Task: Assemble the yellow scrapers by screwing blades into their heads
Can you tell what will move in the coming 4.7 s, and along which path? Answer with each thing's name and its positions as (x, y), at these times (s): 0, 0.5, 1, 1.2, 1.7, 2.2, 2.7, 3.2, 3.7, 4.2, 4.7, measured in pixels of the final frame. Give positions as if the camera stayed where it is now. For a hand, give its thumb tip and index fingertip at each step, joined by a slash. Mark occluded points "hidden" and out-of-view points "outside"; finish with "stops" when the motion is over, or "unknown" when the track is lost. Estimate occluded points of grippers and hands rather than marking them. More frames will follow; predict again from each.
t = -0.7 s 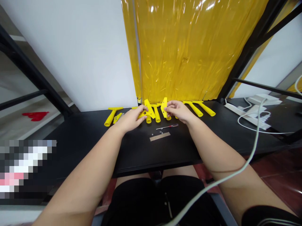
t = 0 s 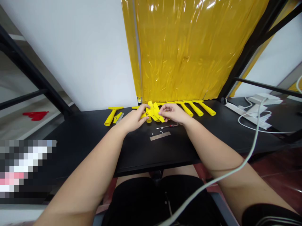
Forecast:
yellow scraper handle: (147, 113) (144, 113) (145, 115) (145, 115) (145, 116) (144, 114) (145, 114) (146, 115) (148, 121) (150, 124) (149, 121)
yellow blade cover plate: (158, 113) (172, 130) hidden hidden hidden (171, 130) stops
metal scraper blade: (160, 136) (160, 136) (158, 138) (157, 143) (157, 145) (158, 115) (160, 114) (166, 107) (159, 117) (161, 122) (157, 118)
left hand: (148, 117)/(149, 109) (146, 117)/(147, 112) (146, 118)/(149, 114) (146, 119)/(149, 115) (146, 119)/(149, 115) (146, 117)/(147, 110) (146, 118)/(147, 110) (147, 119)/(149, 111) (152, 124)/(156, 113) (153, 126)/(160, 122) (151, 123)/(157, 119)
right hand: (157, 116)/(161, 114) (169, 131)/(169, 128) (163, 139)/(159, 138) (163, 144)/(159, 142) (163, 146)/(161, 144) (155, 116)/(157, 114) (159, 113)/(161, 108) (163, 103)/(164, 103) (155, 113)/(160, 113) (155, 119)/(157, 115) (170, 134)/(172, 128)

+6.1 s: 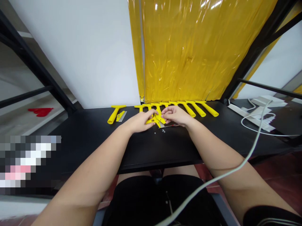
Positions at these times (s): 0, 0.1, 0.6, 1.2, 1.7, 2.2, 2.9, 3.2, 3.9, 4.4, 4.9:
yellow scraper handle: (151, 121) (150, 120) (151, 121) (151, 120) (146, 117) (147, 117) (150, 117) (155, 121) (155, 121) (155, 120) (145, 115)
yellow blade cover plate: (160, 119) (159, 118) (160, 118) (160, 118) (154, 114) (154, 115) (158, 115) (164, 120) (164, 120) (164, 119) (152, 112)
metal scraper blade: (161, 122) (161, 122) (162, 120) (163, 118) (156, 114) (157, 115) (161, 115) (168, 120) (167, 120) (167, 119) (155, 112)
small silver screw: (165, 132) (165, 132) (165, 132) (165, 132) (164, 131) (163, 130) (164, 114) (163, 111) (163, 112) hidden hidden
left hand: (155, 124)/(158, 116) (155, 124)/(159, 116) (154, 123)/(157, 119) (155, 123)/(158, 121) (149, 120)/(151, 117) (149, 121)/(150, 118) (152, 120)/(156, 117) (157, 122)/(162, 119) (156, 122)/(162, 119) (156, 122)/(161, 119) (146, 117)/(150, 113)
right hand: (160, 118)/(162, 115) (159, 118)/(162, 115) (160, 117)/(162, 113) (159, 117)/(163, 112) (166, 133)/(165, 132) (168, 134)/(165, 134) (163, 116)/(164, 117) (161, 112)/(165, 110) (161, 113)/(163, 111) (162, 110)/(167, 106) (158, 134)/(156, 135)

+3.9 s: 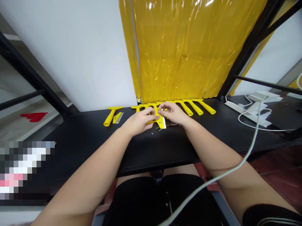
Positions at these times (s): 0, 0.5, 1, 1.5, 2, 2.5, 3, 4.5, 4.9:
yellow scraper handle: (151, 121) (151, 121) (142, 115) (145, 116) (148, 117) (150, 118) (151, 118) (133, 116) (134, 118)
yellow blade cover plate: (160, 121) (160, 119) (149, 113) (151, 113) (154, 112) (156, 115) (158, 115) (142, 102) (144, 103)
metal scraper blade: (164, 121) (164, 119) (152, 112) hidden hidden hidden hidden (143, 99) (146, 99)
small silver screw: (152, 133) (152, 133) (152, 133) (154, 119) (156, 117) (158, 114) hidden hidden hidden
small silver screw: (160, 130) (160, 130) (160, 130) (160, 130) (160, 130) (160, 130) (160, 130) (158, 128) (161, 120)
left hand: (153, 123)/(159, 120) (153, 122)/(158, 119) (143, 118)/(147, 113) (147, 119)/(151, 115) (151, 119)/(155, 116) (152, 119)/(156, 115) (152, 120)/(159, 115) (141, 106)/(135, 103) (142, 108)/(140, 104)
right hand: (158, 113)/(160, 111) (159, 110)/(164, 106) (156, 135)/(153, 135) (154, 122)/(154, 122) (156, 120)/(157, 119) (156, 119)/(159, 114) (157, 118)/(162, 111) (161, 131)/(159, 132) (160, 124)/(161, 121)

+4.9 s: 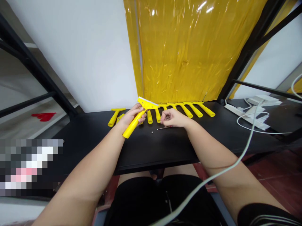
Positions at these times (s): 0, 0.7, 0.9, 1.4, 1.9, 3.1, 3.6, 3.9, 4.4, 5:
yellow scraper handle: (137, 119) (142, 122) (143, 123) (143, 123) (137, 119) stops
yellow blade cover plate: (147, 105) (152, 108) (153, 109) (154, 109) (145, 106) stops
metal scraper blade: (148, 102) (153, 104) (155, 105) (156, 107) (147, 104) stops
small red-handled screwdriver: (167, 127) (167, 127) (167, 127) (167, 127) (166, 123) (162, 111) (161, 109) stops
small silver screw: (162, 121) (158, 113) (158, 113) hidden hidden hidden hidden hidden hidden hidden
left hand: (145, 110)/(142, 106) (152, 114)/(147, 109) (153, 116)/(147, 111) (153, 115)/(147, 111) (146, 111)/(140, 108) (149, 111)/(142, 108) (149, 110)/(141, 108) stops
right hand: (161, 125)/(162, 122) (158, 113)/(159, 112) (158, 115)/(160, 113) (159, 118)/(164, 112) (171, 125)/(171, 124) (164, 111)/(165, 111) (164, 110)/(166, 113) (163, 110)/(165, 112) (163, 109)/(165, 114) (160, 111)/(161, 113)

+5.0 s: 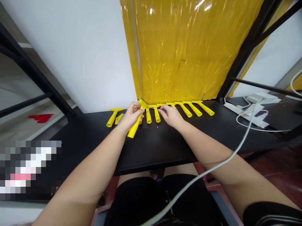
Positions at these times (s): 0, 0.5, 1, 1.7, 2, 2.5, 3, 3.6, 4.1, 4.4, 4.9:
yellow scraper handle: (138, 121) (137, 120) (135, 120) (143, 127) (144, 126) (138, 121) stops
yellow blade cover plate: (144, 104) (144, 105) (143, 105) (153, 112) (154, 113) (144, 106) (146, 107) (146, 107) (145, 106) (144, 106) (146, 108)
small red-handled screwdriver: (158, 109) (158, 114) (159, 127) (159, 120) (160, 117) (160, 112) (159, 112) (159, 113) (161, 112) (165, 121) (166, 114)
left hand: (146, 110)/(139, 107) (146, 111)/(140, 108) (143, 110)/(138, 107) (156, 119)/(152, 115) (156, 118)/(151, 114) (146, 110)/(139, 107) (147, 111)/(142, 108) (148, 112)/(143, 108) (146, 111)/(140, 108) (146, 110)/(139, 108) (147, 112)/(142, 110)
right hand: (159, 110)/(160, 112) (161, 120)/(159, 122) (158, 128)/(158, 130) (155, 114)/(157, 114) (155, 113)/(160, 112) (158, 114)/(157, 115) (158, 114)/(161, 114) (158, 114)/(161, 114) (162, 115)/(162, 114) (164, 128)/(164, 126) (160, 119)/(161, 119)

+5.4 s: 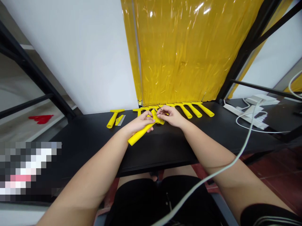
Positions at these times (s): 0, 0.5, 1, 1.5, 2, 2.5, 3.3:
yellow scraper handle: (144, 129) (146, 130) (142, 125) (141, 125) (140, 125) stops
yellow blade cover plate: (157, 117) (158, 117) (149, 111) (148, 110) (146, 110) (145, 109) (144, 109)
metal scraper blade: (159, 114) (154, 111) (150, 108) (149, 108) hidden hidden hidden
small red-handled screwdriver: (166, 114) (167, 112) (161, 111) (160, 112) (159, 112) stops
left hand: (158, 121)/(152, 118) (159, 122)/(153, 118) (151, 114)/(145, 112) (149, 114)/(144, 111) (149, 115)/(145, 112) (147, 114)/(145, 111) (146, 114)/(143, 111)
right hand: (157, 116)/(158, 115) (157, 118)/(161, 114) (161, 116)/(160, 113) (161, 117)/(159, 114) (161, 116)/(158, 114) (158, 112)/(161, 112) (160, 109)/(162, 115)

